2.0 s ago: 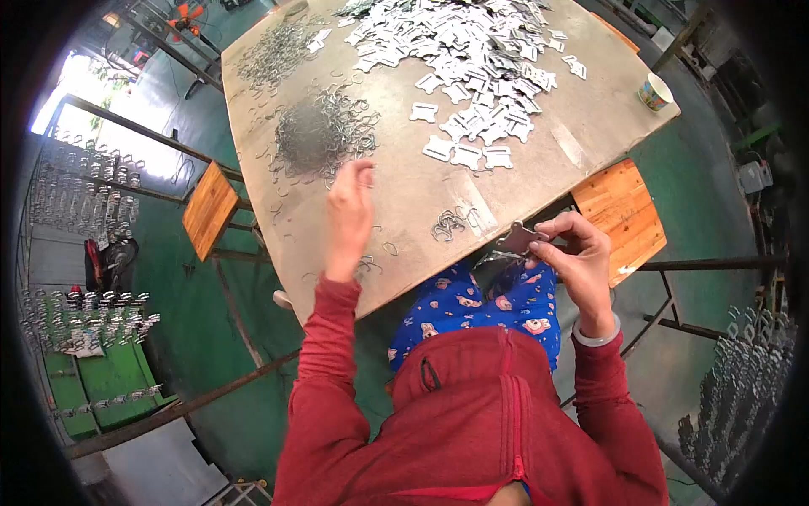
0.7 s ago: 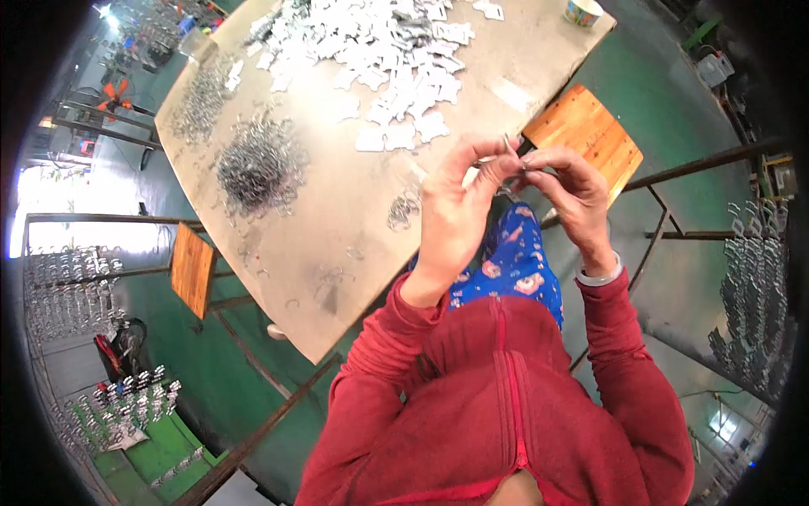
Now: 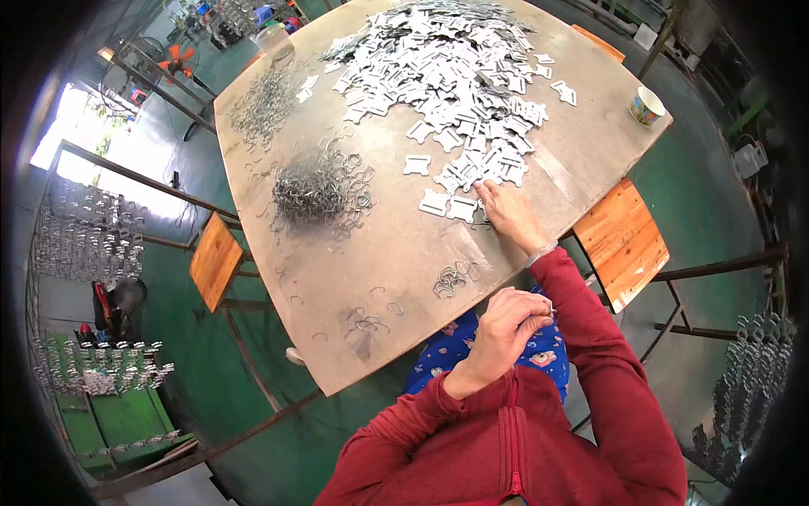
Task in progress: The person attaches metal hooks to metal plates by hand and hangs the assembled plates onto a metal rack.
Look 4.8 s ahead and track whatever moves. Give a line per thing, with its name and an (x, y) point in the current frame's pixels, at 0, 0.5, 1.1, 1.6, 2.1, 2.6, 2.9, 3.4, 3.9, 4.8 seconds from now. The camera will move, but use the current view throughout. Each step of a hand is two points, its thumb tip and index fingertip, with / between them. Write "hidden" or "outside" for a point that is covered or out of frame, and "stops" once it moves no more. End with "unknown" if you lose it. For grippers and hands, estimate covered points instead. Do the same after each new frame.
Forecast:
chain of hooked metal plates: hidden hidden (538, 329) (512, 315) (510, 305) (513, 324) (529, 325) (551, 315) (679, 389) hidden
flat metal plate: (516, 215) (529, 217) (544, 270) (529, 293) (528, 283) (534, 298) (538, 305) (562, 301) (724, 335) hidden
small wire hook: hidden hidden hidden hidden hidden (417, 228) (535, 283) (557, 275) (720, 311) hidden
left hand: (545, 318)/(543, 310) (535, 318)/(536, 312) (540, 311)/(541, 305) (525, 321)/(517, 287) (349, 229)/(342, 230) (412, 238)/(413, 232) (532, 299)/(533, 288) (556, 289)/(554, 285) (707, 327)/(716, 323) (549, 302)/(551, 295)
right hand: (479, 187)/(487, 193) (525, 228)/(529, 222) (557, 277)/(564, 257) (549, 300)/(560, 285) (546, 293)/(557, 280) (548, 306)/(556, 281) (551, 310)/(553, 289) (571, 306)/(573, 294) (700, 333)/(719, 323) unknown

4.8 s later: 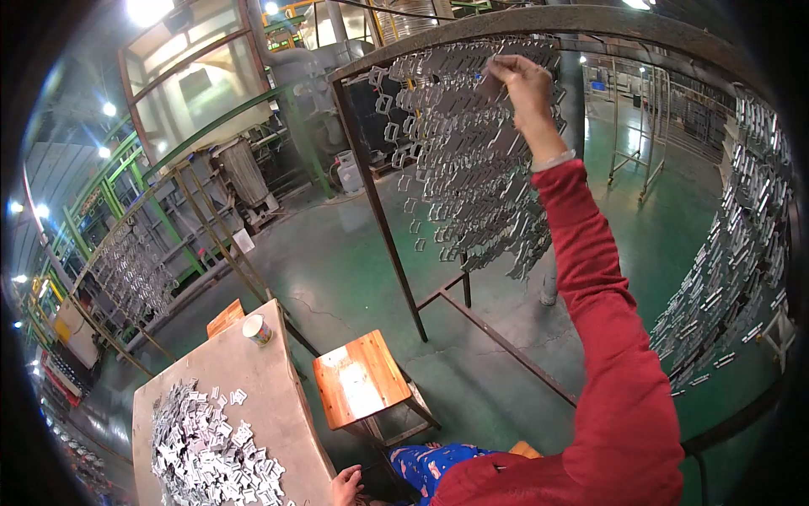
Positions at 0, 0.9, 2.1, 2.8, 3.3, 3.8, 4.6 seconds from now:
flat metal plate: hidden hidden outside (283, 504) (308, 503) (302, 505) outside
left hand: (358, 473)/(359, 468) (356, 471)/(357, 465) outside outside outside/(288, 505) outside outside
right hand: (491, 63)/(489, 61) (489, 81)/(495, 69) (288, 503)/(277, 494) (283, 497)/(279, 497) (308, 496)/(300, 497) (310, 499)/(299, 500) (267, 471)/(266, 469)

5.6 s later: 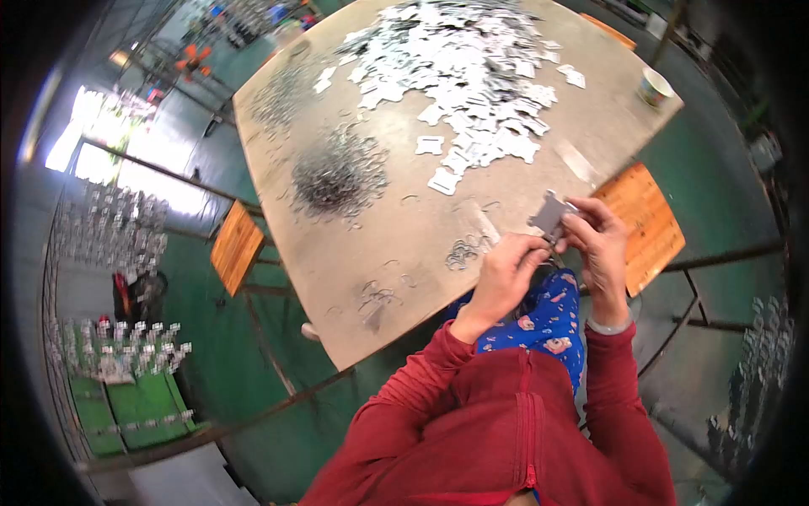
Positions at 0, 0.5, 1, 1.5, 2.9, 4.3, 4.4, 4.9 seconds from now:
chain of hooked metal plates: hidden (518, 238) (525, 265) (536, 271) (547, 272) (532, 281) (535, 283) (534, 289)
flat metal plate: (550, 214) (534, 218) (528, 248) (539, 255) hidden hidden hidden hidden
flat metal plate: hidden hidden hidden hidden (552, 209) (537, 255) (540, 256) (539, 264)
small wire hook: hidden hidden (481, 207) (526, 226) hidden hidden hidden hidden
small wire hook: hidden hidden hidden hidden hidden hidden (407, 183) (528, 237)
left hand: (540, 252)/(541, 246) (418, 196)/(413, 185) (477, 216)/(477, 210) (529, 242)/(531, 238) (552, 258)/(552, 252) (389, 177)/(386, 176) (404, 178)/(400, 173) (527, 247)/(530, 244)
right hand: (567, 216)/(565, 201) (550, 224)/(555, 206) (547, 253)/(548, 238) (556, 260)/(558, 249) (569, 212)/(572, 200) (555, 257)/(559, 245) (558, 259)/(561, 248) (556, 268)/(559, 258)

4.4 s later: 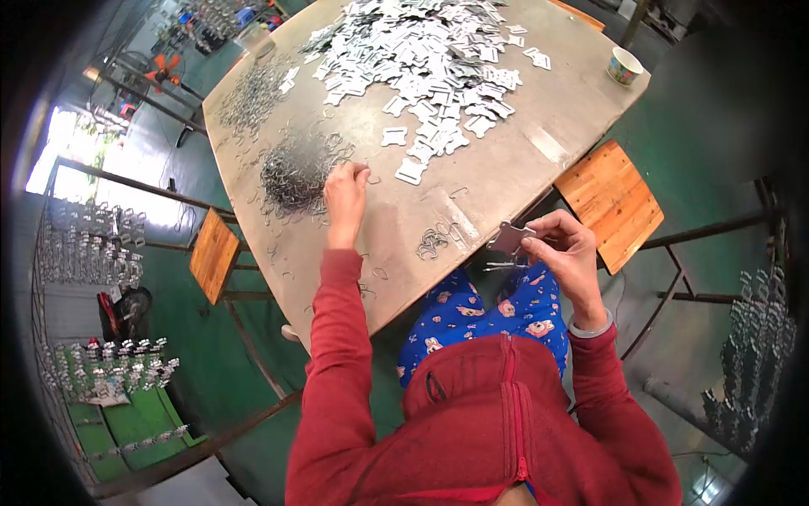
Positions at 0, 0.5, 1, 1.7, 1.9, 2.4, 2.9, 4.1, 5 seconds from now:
chain of hooked metal plates: (504, 266) (504, 273) (501, 252) (506, 260) (507, 262) (510, 268) (487, 249) (503, 262) hidden
flat metal plate: hidden hidden hidden (453, 144) (479, 161) (513, 200) (507, 231) (514, 246) hidden
flat metal plate: hidden hidden hidden hidden (477, 124) (477, 124) (477, 124) (477, 124) (495, 152)
small wire hook: (372, 176) (494, 220) (502, 230) (501, 230) (501, 231) hidden hidden hidden hidden
left hand: (368, 171)/(364, 166) (494, 230)/(496, 227) (492, 224)/(496, 222) (495, 248)/(492, 241) (495, 246)/(495, 240) (515, 246)/(514, 241) (385, 193)/(386, 175) (500, 232)/(502, 230) (508, 257)/(510, 251)
right hand: (527, 240)/(529, 229) (526, 249)/(529, 239) (524, 246)/(525, 237) (465, 142)/(454, 127) (488, 158)/(489, 156) (526, 205)/(530, 187) (522, 242)/(525, 220) (527, 257)/(527, 244) (498, 139)/(504, 129)

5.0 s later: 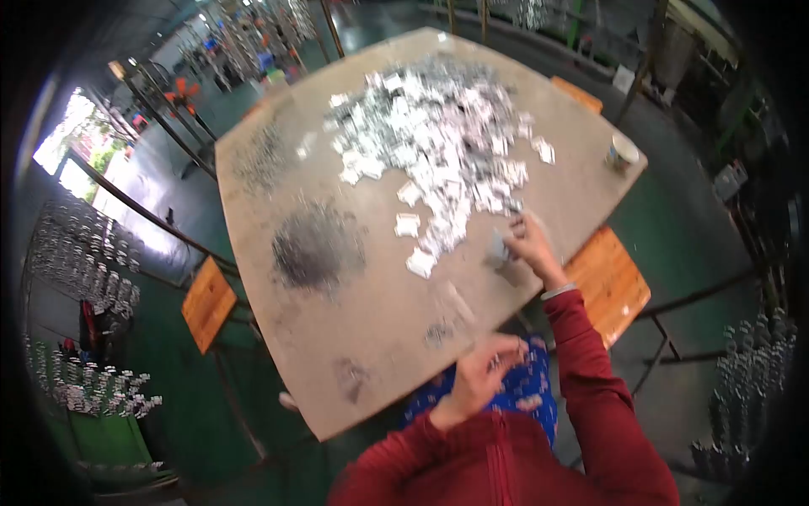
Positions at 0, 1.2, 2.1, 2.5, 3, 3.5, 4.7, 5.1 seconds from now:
chain of hooked metal plates: hidden (494, 360) (500, 386) (513, 370) (519, 361) (546, 359) hidden hidden
flat metal plate: (501, 248) (521, 336) (523, 353) (522, 352) (524, 342) (552, 344) hidden hidden
small wire hook: hidden hidden hidden (524, 332) (523, 323) (543, 340) hidden hidden
left hand: (514, 355)/(516, 350) (345, 265)/(345, 265) (406, 269)/(400, 267) (522, 341)/(526, 336) (519, 328)/(522, 328) (538, 342)/(540, 333) (547, 349)/(544, 343) (530, 340)/(528, 334)
right hand: (506, 237)/(512, 227) (536, 337)/(547, 332) (535, 354)/(548, 349) (537, 356)/(547, 351) (540, 346)/(549, 344) (556, 346)/(571, 342) (531, 222)/(531, 207) (538, 220)/(532, 207)

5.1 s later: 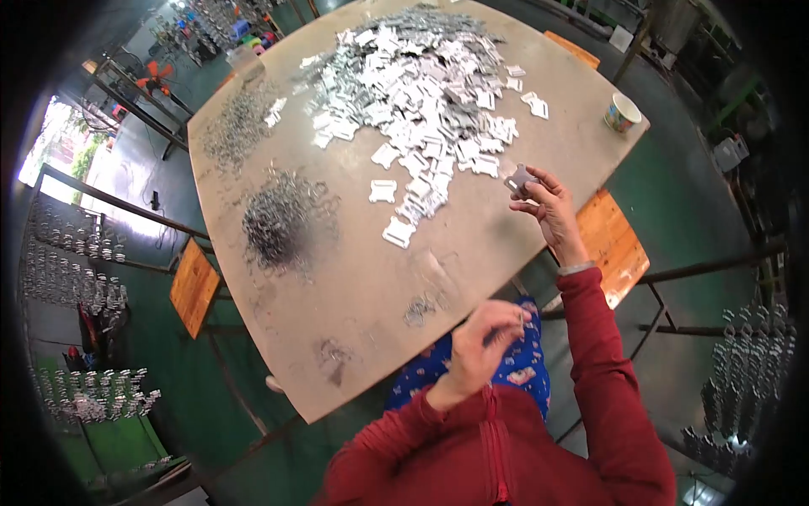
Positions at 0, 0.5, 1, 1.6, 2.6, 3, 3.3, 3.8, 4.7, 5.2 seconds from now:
chain of hooked metal plates: hidden (516, 347) (478, 357) (485, 349) hidden hidden hidden hidden hidden hidden
flat metal plate: (521, 181) (541, 299) (519, 331) (504, 329) hidden hidden hidden hidden hidden hidden
flat metal plate: hidden hidden hidden hidden hidden hidden hidden (445, 220) (512, 288) (517, 296)
left hand: (516, 328)/(514, 323) (520, 328)/(520, 323) (421, 295)/(412, 276) (413, 278)/(414, 270) (518, 353)/(515, 346) (507, 353)/(504, 344) (516, 368)/(515, 360) (519, 367)/(517, 358) (516, 344)/(517, 335) (513, 347)/(511, 340)
right hand: (528, 185)/(522, 170) (554, 305)/(551, 272) (537, 329)/(538, 314) (521, 324)/(517, 312) (469, 224)/(454, 212) (438, 207)/(420, 193) (464, 226)/(458, 210) (455, 228)/(445, 196) (525, 301)/(527, 270) (524, 307)/(530, 276)

